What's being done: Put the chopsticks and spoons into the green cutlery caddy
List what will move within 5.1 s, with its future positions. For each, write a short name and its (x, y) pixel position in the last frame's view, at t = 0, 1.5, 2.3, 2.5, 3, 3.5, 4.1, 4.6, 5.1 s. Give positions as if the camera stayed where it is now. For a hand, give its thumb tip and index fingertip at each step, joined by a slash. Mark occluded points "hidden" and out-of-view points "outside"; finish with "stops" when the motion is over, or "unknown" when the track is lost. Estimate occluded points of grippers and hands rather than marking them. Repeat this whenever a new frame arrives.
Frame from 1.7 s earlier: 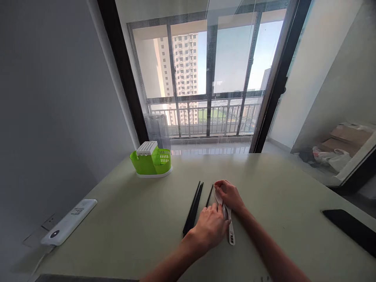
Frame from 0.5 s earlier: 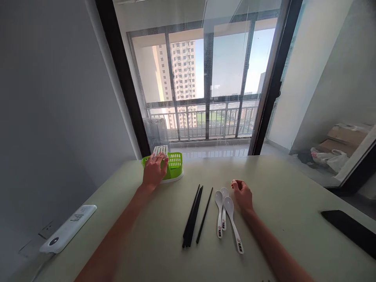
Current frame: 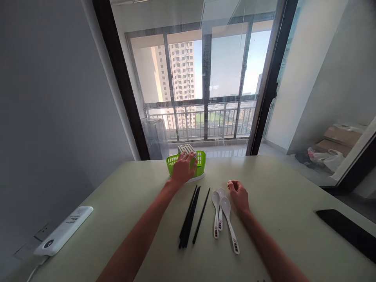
green cutlery caddy: (187, 166) (205, 171) stops
pair of black chopsticks: (187, 215) (187, 215) (186, 222) (186, 222) (179, 221) (176, 202) (178, 195) (186, 187) (177, 192)
left hand: (196, 161)/(197, 154) (193, 173)/(192, 168) (195, 212)/(187, 211) (194, 212)/(187, 210) (186, 211)/(183, 208) (180, 202)/(180, 201) (180, 196)/(180, 196) (184, 190)/(185, 190) (185, 192)/(187, 195)
right hand: (230, 181)/(228, 184) (228, 182)/(227, 185) (229, 184)/(228, 187) (228, 184)/(228, 188) (228, 185)/(228, 188) (228, 185)/(229, 188) (229, 184)/(229, 188) (192, 182)/(192, 178) (178, 179)/(183, 186)

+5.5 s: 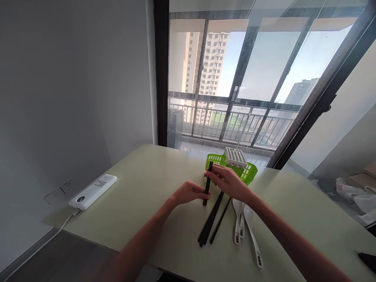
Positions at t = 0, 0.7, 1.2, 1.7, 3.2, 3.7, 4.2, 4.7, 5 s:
pair of black chopsticks: (208, 183) (212, 181) (219, 159) (223, 153) (219, 154) stops
pair of black chopsticks: (220, 220) (220, 220) (220, 220) (220, 220) (220, 220) (221, 223) (224, 226) (223, 224) (223, 227)
left hand: (209, 197)/(211, 195) (209, 204)/(210, 200) (210, 199)/(206, 184) (207, 190)/(203, 184) (212, 202)/(210, 203) stops
right hand: (207, 173)/(210, 181) (215, 166)/(217, 171) (234, 136)/(232, 144) (230, 134)/(230, 141) (230, 224)/(218, 224) (230, 226)/(227, 233) (225, 227)/(228, 236) (227, 225)/(229, 232) (226, 228)/(231, 236)

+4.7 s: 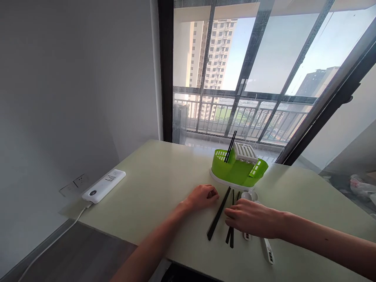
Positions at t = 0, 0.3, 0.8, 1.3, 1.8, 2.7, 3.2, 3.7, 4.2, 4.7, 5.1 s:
pair of black chopsticks: (232, 219) (233, 222) (228, 221) (225, 223) (226, 222) (214, 222) (222, 155) (231, 142) (228, 149) stops
left hand: (218, 197)/(218, 198) (218, 197)/(218, 198) (216, 181)/(227, 192) (217, 188)/(221, 194) (218, 191)/(221, 197) (218, 202)/(215, 205) (199, 167)/(203, 176) (197, 166)/(198, 175) (198, 166)/(198, 175) (199, 168)/(198, 174) (200, 169)/(198, 174)
right hand: (236, 220)/(238, 227) (236, 222)/(242, 231) (233, 227)/(237, 234) (230, 232)/(234, 237) (232, 230)/(237, 238) (213, 184)/(224, 192) (238, 129)/(239, 139) (237, 124)/(239, 131) (231, 133)/(232, 134) (216, 182)/(213, 180) (232, 199)/(228, 201)

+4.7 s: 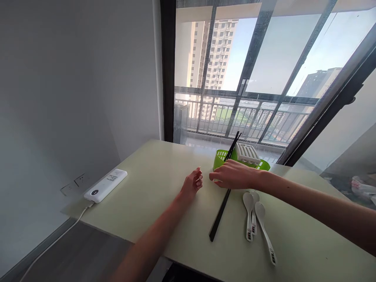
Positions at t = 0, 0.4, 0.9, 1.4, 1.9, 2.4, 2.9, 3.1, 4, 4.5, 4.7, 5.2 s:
pair of black chopsticks: (220, 215) (220, 215) (223, 214) (224, 199) (230, 187) (224, 182) (225, 183) (225, 183) (226, 166) (246, 133) (242, 139) (230, 150)
left hand: (201, 168)/(200, 174) (202, 169)/(200, 174) (202, 170)/(200, 174) (206, 173)/(207, 176) (227, 194)/(228, 195) (222, 186)/(226, 188) (225, 192)/(229, 192) (225, 193)/(229, 191) (225, 198)/(224, 190) (223, 193)/(223, 191) (224, 193)/(222, 192) (223, 192)/(222, 195)
right hand: (218, 182)/(215, 180) (234, 199)/(230, 201) (231, 200)/(232, 204) (240, 189)/(238, 193) (240, 182)/(238, 184) (230, 176)/(234, 178) (226, 171)/(231, 175) (225, 171)/(228, 174) (232, 146)/(233, 156) (255, 117)/(255, 129) (249, 125)/(249, 134) (230, 138)/(231, 145)

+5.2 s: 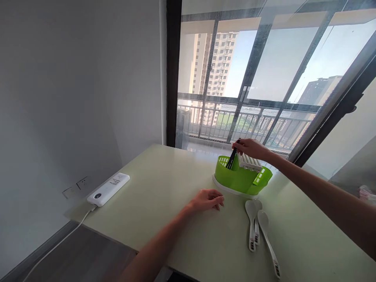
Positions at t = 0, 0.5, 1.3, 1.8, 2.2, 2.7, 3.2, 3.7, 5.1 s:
long white spoon: (269, 243) (269, 243) (269, 244) (277, 249) (280, 248) (257, 185) (239, 147) hidden (236, 166)
right hand: (233, 144)/(234, 151) (233, 142)/(232, 141) (259, 216)/(259, 210) (260, 216)/(259, 214) (261, 214)/(262, 216) (253, 170)/(251, 166) (238, 142)/(236, 134) (227, 154)/(226, 148) (228, 169)/(230, 170)

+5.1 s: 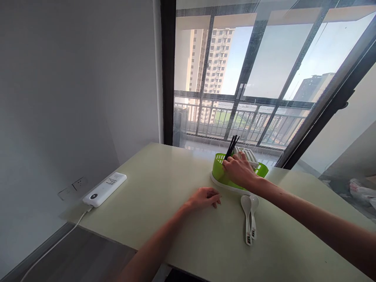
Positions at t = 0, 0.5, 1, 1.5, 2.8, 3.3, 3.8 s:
small white spoon: (247, 219) (247, 219) (247, 219) (244, 221) (236, 211) (239, 181) (232, 169)
small white spoon: (253, 217) (253, 217) (253, 217) (253, 217) (241, 213) (245, 213) (245, 213)
left hand: (223, 196)/(221, 200) (224, 197)/(222, 200) (223, 197)/(221, 200) (224, 197)/(221, 200) (223, 195)/(221, 199) (230, 208)/(231, 201) (233, 225)/(242, 215)
right hand: (225, 166)/(227, 167) (242, 199)/(223, 197) (266, 204)/(235, 198) (246, 207)/(240, 210) (249, 209)/(244, 211) (244, 196)/(236, 197) (233, 169)/(224, 170)

